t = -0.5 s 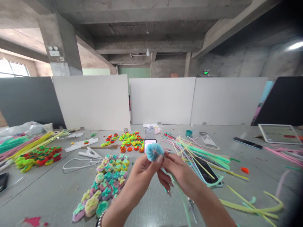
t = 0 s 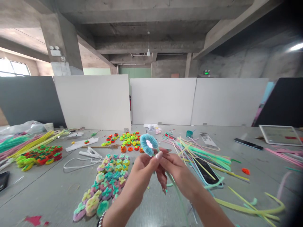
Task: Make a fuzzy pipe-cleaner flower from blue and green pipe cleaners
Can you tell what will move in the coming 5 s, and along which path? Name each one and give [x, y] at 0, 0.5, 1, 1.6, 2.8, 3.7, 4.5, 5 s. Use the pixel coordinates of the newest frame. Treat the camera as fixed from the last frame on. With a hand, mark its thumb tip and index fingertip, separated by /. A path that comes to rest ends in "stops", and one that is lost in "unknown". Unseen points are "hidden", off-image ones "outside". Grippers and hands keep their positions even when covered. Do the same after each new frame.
blue pipe-cleaner flower with green stem: [149, 145] [147, 148] [143, 148] [157, 161] [174, 168] [173, 174] [175, 162] [172, 156]
left hand: [160, 151]/[162, 170] [160, 151]/[168, 157] [150, 148]/[158, 155] [156, 172]/[158, 184] [169, 181]/[177, 194] [164, 177]/[156, 197] [159, 160]/[156, 178] [154, 156]/[148, 175]
right hand: [156, 154]/[159, 176] [153, 156]/[158, 178] [141, 166]/[144, 185] [156, 170]/[154, 153] [166, 173]/[163, 172] [159, 194]/[158, 174] [161, 174]/[166, 163] [168, 163]/[166, 159]

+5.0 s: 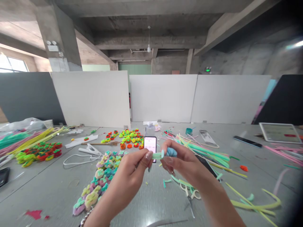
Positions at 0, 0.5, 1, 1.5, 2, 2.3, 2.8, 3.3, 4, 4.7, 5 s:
left hand: [152, 153]/[145, 172] [154, 156]/[151, 175] [144, 155]/[148, 168] [154, 161]/[152, 161] [155, 161]/[156, 165] [156, 162]/[164, 177] [157, 162]/[162, 173] [156, 158]/[161, 163] [150, 160]/[157, 157] [152, 159]/[161, 164] [151, 147]/[147, 146]
right hand: [165, 160]/[164, 156] [168, 154]/[166, 160] [170, 149]/[166, 161] [169, 151]/[167, 161] [167, 150]/[165, 158] [169, 152]/[167, 164] [169, 152]/[164, 164] [168, 146]/[164, 156] [166, 150]/[161, 156] [163, 148]/[163, 159] [171, 144]/[169, 152]

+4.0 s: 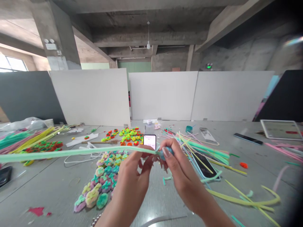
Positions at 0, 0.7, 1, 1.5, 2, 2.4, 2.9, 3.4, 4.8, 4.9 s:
blue pipe-cleaner flower with green stem: [166, 152] [165, 156] [171, 148] [167, 153] [165, 153] [167, 149] [166, 153] [167, 158] [157, 168] [157, 166]
left hand: [149, 159]/[155, 156] [151, 157]/[159, 163] [149, 145]/[146, 145] [161, 159]/[161, 161] [158, 150]/[158, 151] [155, 150]/[157, 151] [149, 155]/[159, 154] [151, 163]/[165, 166] [162, 170]/[163, 176] [160, 170]/[160, 175]
right hand: [165, 149]/[159, 155] [161, 147]/[161, 157] [169, 142]/[167, 151] [164, 154]/[160, 154] [163, 153]/[160, 152] [166, 146]/[163, 150] [168, 144]/[167, 153] [165, 147]/[166, 158] [157, 166]/[157, 170] [158, 166]/[158, 171]

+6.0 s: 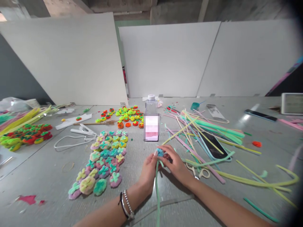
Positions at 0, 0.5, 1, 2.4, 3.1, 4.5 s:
right hand: [160, 157]/[156, 148] [161, 156]/[158, 153] [160, 156]/[159, 147] [160, 158]/[160, 154] [163, 156]/[163, 154] [163, 156]/[163, 152]

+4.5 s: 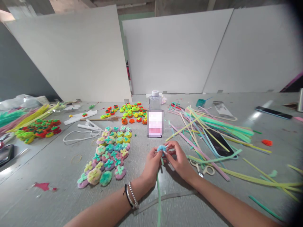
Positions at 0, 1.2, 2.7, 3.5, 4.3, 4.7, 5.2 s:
blue pipe-cleaner flower with green stem: [162, 149] [161, 149] [166, 151] [166, 153] [168, 151] [168, 152] [163, 151]
left hand: [165, 149]/[164, 151] [163, 149]/[163, 152] [169, 152]/[168, 149] [166, 149]/[163, 149] [169, 150]/[169, 150] [168, 151]/[166, 151] [164, 148]/[164, 144]
right hand: [166, 151]/[166, 148] [165, 153]/[166, 151] [167, 153]/[165, 147] [168, 152]/[162, 150] [166, 152]/[166, 146] [167, 153]/[165, 148] [163, 155]/[160, 145]

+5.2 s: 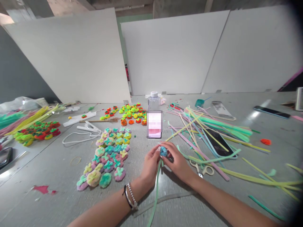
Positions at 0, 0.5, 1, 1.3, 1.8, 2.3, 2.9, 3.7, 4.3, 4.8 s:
small white-handled scissors: [201, 171] [201, 171] [201, 171] [201, 171] [201, 178] [200, 176] [197, 190] [208, 180] [205, 181] [195, 183]
translucent gray strip: [166, 197] [166, 197] [166, 197] [166, 197] [166, 197] [166, 197] [162, 194] [156, 191] stops
left hand: [163, 149]/[163, 144] [162, 149]/[160, 147] [157, 145]/[154, 144] [163, 147]/[159, 141] [162, 146]/[160, 148] [160, 146]/[159, 149] [157, 145]/[159, 150] [159, 147]/[160, 153] stops
right hand: [163, 156]/[159, 146] [163, 161]/[160, 144] [165, 153]/[163, 145] [167, 152]/[165, 145] [207, 166]/[196, 165] [214, 176]/[194, 171] [200, 187]/[191, 173] [221, 186]/[202, 176] [229, 192]/[208, 182] [213, 187]/[197, 183]

